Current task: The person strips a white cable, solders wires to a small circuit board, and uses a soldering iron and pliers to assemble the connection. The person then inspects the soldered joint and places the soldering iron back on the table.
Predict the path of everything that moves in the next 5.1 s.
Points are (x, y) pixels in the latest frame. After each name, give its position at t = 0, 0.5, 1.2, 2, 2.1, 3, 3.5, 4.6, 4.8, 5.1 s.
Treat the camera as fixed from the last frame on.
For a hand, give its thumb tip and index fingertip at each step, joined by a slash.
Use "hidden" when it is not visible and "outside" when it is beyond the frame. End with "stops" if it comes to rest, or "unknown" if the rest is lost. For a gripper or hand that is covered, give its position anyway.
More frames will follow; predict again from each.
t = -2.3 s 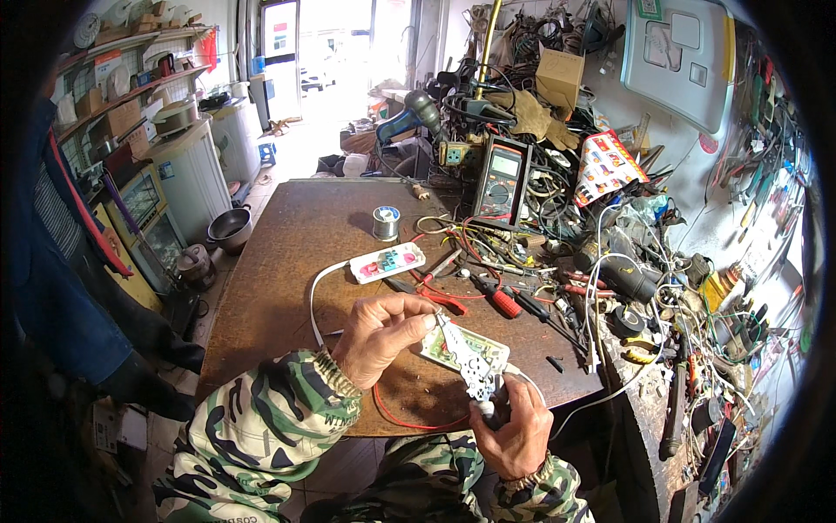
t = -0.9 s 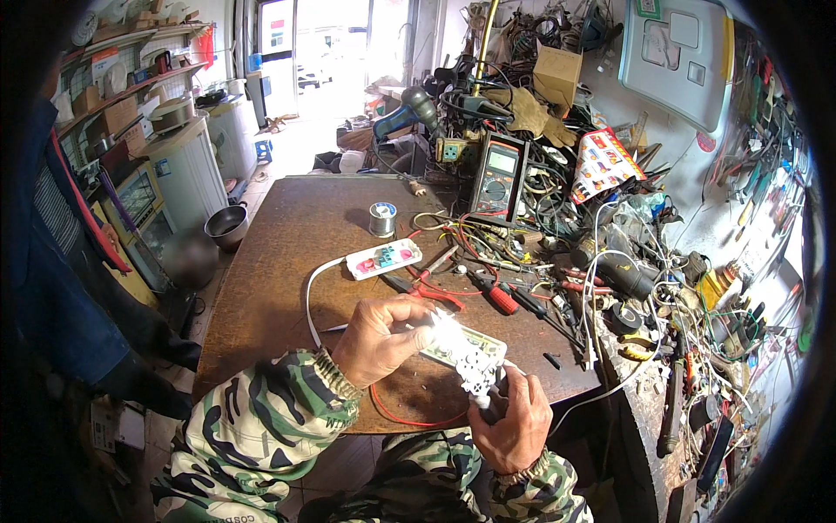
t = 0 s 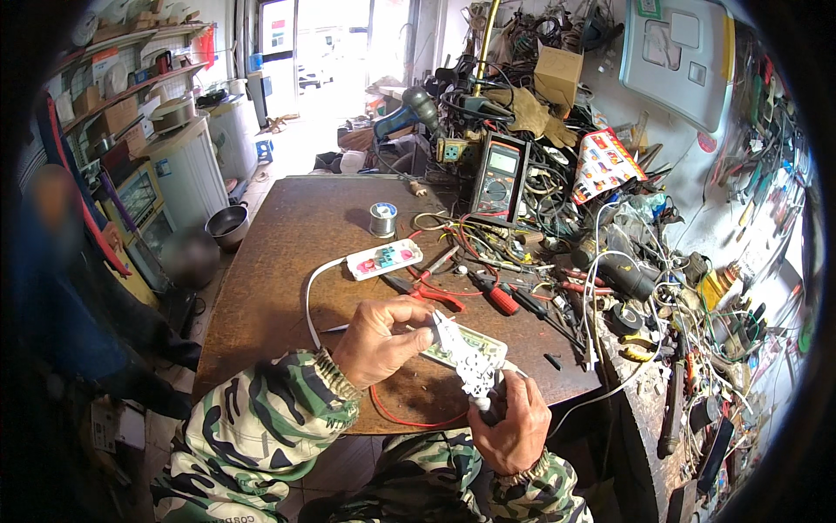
metal wire stripper pliers: (477, 374) (476, 376) (480, 373) (515, 368) (516, 369) (480, 376) stops
left hand: (430, 335)/(438, 327) (433, 335)/(440, 328) (452, 357)/(449, 340) (438, 322)/(443, 310) (421, 308)/(434, 319) (430, 321)/(434, 314) (436, 331)/(443, 324) (440, 337)/(447, 332) stops
right hand: (481, 405)/(505, 372) (475, 409)/(503, 373) (478, 416)/(500, 380) (495, 392)/(505, 379) (494, 393)/(505, 378) (472, 415)/(502, 380) (472, 414)/(506, 374) stops

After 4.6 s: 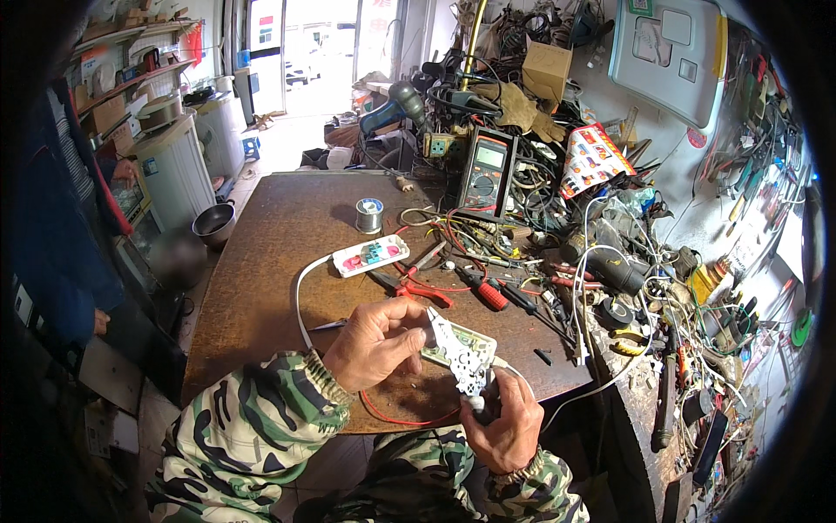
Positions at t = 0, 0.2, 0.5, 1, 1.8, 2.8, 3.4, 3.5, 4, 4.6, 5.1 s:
metal wire stripper pliers: (468, 369) (468, 370) (468, 370) (471, 368) (523, 304) (508, 303) (531, 292) (530, 289) (516, 319) (454, 300) (463, 362)
left hand: (429, 334)/(435, 328) (429, 334)/(436, 329) (428, 336)/(433, 332) (451, 347)/(430, 341) (435, 333)/(415, 332) (415, 318)/(423, 317) (412, 317)/(414, 318) (412, 316)/(414, 316) (424, 326)/(428, 322) (379, 271)/(381, 265) (398, 297)/(402, 290)
right hand: (465, 409)/(494, 370) (468, 408)/(495, 371) (469, 409)/(493, 374) (467, 407)/(488, 376) (518, 341)/(544, 314) (510, 332)/(539, 301) (526, 324)/(555, 298) (529, 321)/(557, 297) (522, 357)/(553, 310) (480, 344)/(501, 289) (464, 402)/(491, 358)

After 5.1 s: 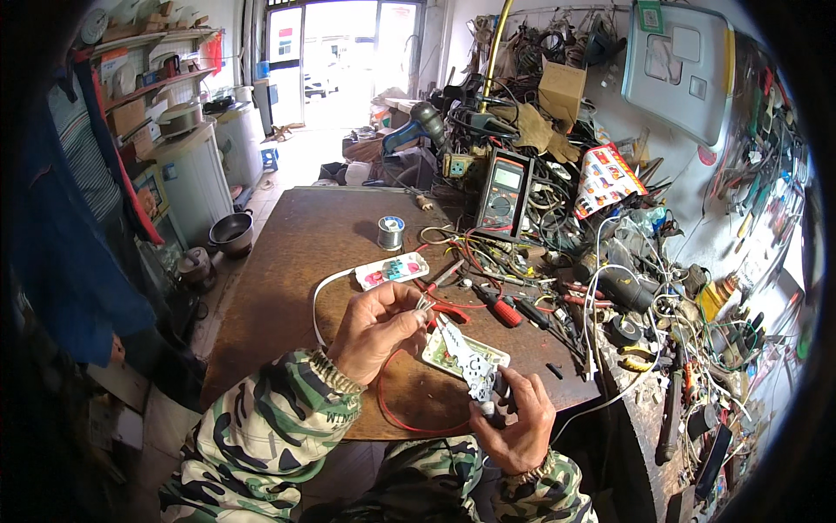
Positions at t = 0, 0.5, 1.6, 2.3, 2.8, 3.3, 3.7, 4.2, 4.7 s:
left hand: (419, 311)/(423, 304) (426, 317)/(433, 320) (433, 330)/(438, 322) (439, 339)/(443, 325) (437, 340)/(441, 327) (439, 340)/(443, 328) (435, 343)/(440, 331) (435, 338)/(439, 327) (451, 355)/(451, 345)

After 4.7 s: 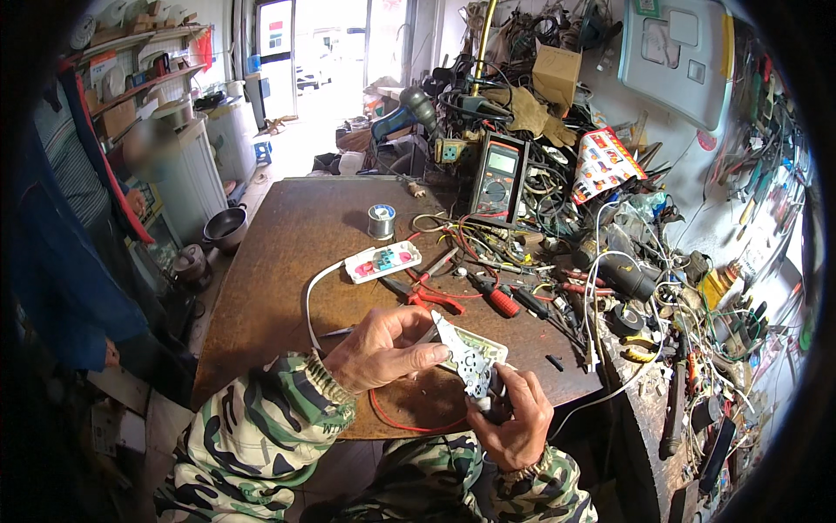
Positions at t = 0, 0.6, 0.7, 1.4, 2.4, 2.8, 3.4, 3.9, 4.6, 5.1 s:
metal wire stripper pliers: (474, 371) (469, 365) (471, 365) hidden (523, 303) stops
white cable with switch housing: (308, 302) (292, 306) (292, 306) (301, 302) (308, 302) (308, 301) (307, 304) (298, 301) (292, 300) (278, 305)
green circuit board in white casing: (477, 348) (477, 348) (477, 348) (477, 348) (477, 348) (477, 348) (477, 348) (454, 348) (500, 243) (495, 263)
left hand: (444, 351)/(445, 339) (447, 349)/(415, 341) (449, 348)/(412, 342) (416, 304)/(424, 301) (414, 306)/(419, 309) (414, 309)/(419, 308) (397, 288)/(404, 295) (394, 279)/(404, 281) (387, 272)/(396, 278) (410, 329)/(402, 298)
right hand: (472, 408)/(500, 366) (468, 404)/(491, 371) (471, 402)/(495, 369) (464, 294)/(465, 287) (410, 326)/(409, 329) (410, 326)/(407, 330) (449, 294)/(444, 318) (468, 374)/(481, 319) (500, 264)/(517, 241) (468, 315)/(477, 292)

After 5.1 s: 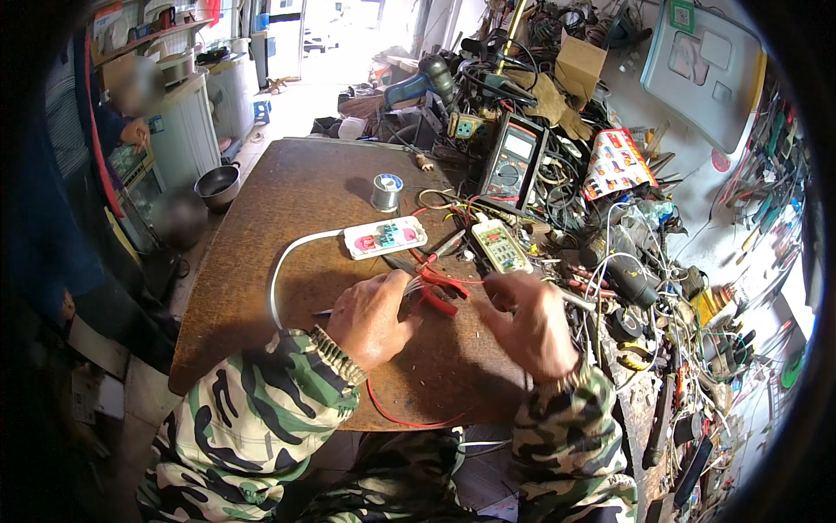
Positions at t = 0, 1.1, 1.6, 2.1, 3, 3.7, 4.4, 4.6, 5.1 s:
white cable with switch housing: (273, 277) (282, 276) (275, 288) (269, 297) (266, 285) (298, 288) (389, 284) (369, 282) (404, 293)
spool of solder wire: (387, 192) (387, 192) (387, 192) (389, 192) (508, 342) (417, 431) (428, 439) (448, 441) (504, 379)
red test lead wire: (389, 417) (475, 278) (422, 223) stops
left hand: (415, 314)/(410, 280) (416, 275)/(412, 278) (417, 372)/(416, 361) (381, 404)/(385, 385) (377, 358)/(368, 351) (403, 364)/(403, 361) (428, 229)/(425, 218) (409, 201)/(409, 192) (424, 166)/(430, 162)
right hand: (481, 306)/(492, 282) (539, 375)/(535, 367) (500, 309)/(507, 292) (388, 202)/(405, 176) (497, 347)/(523, 324) (396, 441)/(439, 419) (414, 456)/(452, 427) (426, 455)/(470, 428) (479, 387)/(513, 354)

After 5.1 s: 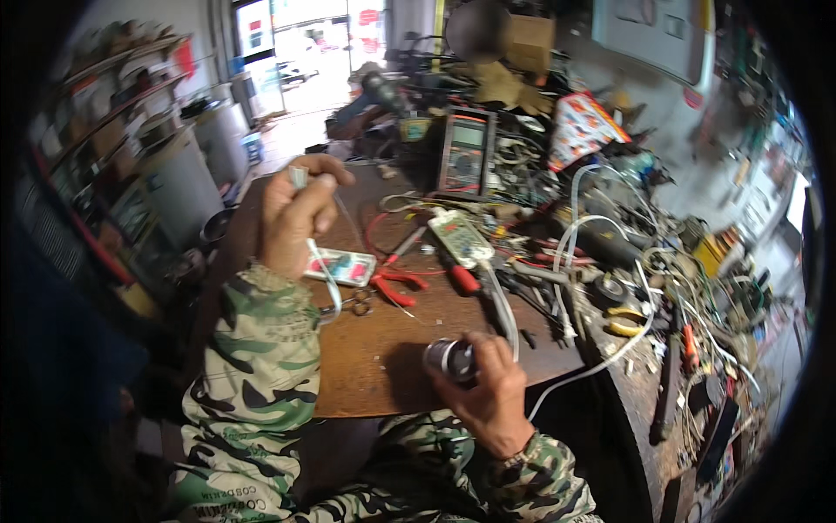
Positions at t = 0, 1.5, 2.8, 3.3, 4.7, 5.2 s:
white cable with switch housing: (333, 290) (246, 289) (227, 305) (228, 305) (221, 302) (223, 300)
spool of solder wire: (451, 360) (420, 333) stops
round black flux tin: (705, 395) (705, 395) (330, 316) (325, 317) (318, 314) (313, 312)
round black tin lid: hidden (721, 382) (323, 317) (309, 315) (459, 279) (459, 279)
left hand: (325, 181)/(333, 175) (346, 293)/(354, 288) (307, 272)/(336, 281) (302, 270)/(338, 283) (294, 279)/(326, 288) (290, 276)/(325, 282)
right hand: (435, 370)/(461, 334) (659, 488)/(674, 474) (316, 340)/(344, 292) (314, 341)/(323, 290) (341, 324)/(344, 332) (346, 335)/(351, 327)

